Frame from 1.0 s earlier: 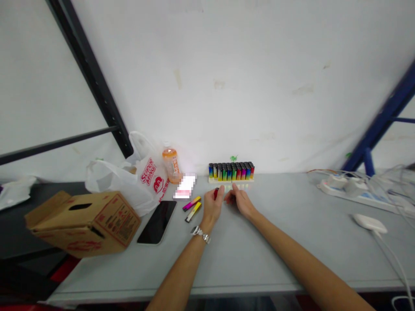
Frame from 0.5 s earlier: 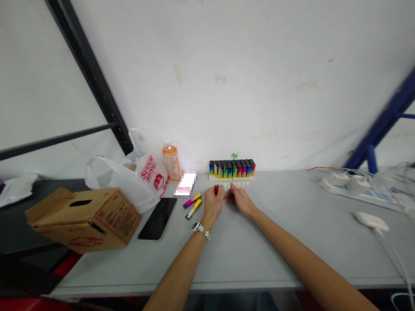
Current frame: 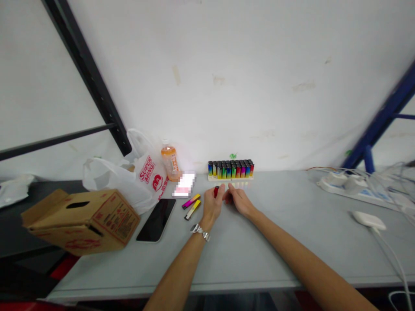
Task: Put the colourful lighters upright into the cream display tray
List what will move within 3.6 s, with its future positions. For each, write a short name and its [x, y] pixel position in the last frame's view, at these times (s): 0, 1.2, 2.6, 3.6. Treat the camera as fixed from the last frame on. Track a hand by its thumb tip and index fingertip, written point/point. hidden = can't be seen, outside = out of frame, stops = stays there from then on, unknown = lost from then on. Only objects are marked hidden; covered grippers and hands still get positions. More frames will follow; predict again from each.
red lighter: [217, 190] [223, 186] [217, 171] hidden
pair of magenta and yellow lighters: [192, 206] [192, 206] [216, 193] [221, 192]
left hand: [223, 184]/[221, 200] [217, 183]/[222, 190] [219, 196]/[215, 193] [218, 179]/[221, 180]
right hand: [230, 184]/[222, 202] [220, 187]/[220, 185] [213, 167]/[214, 168] [232, 182]/[229, 188]

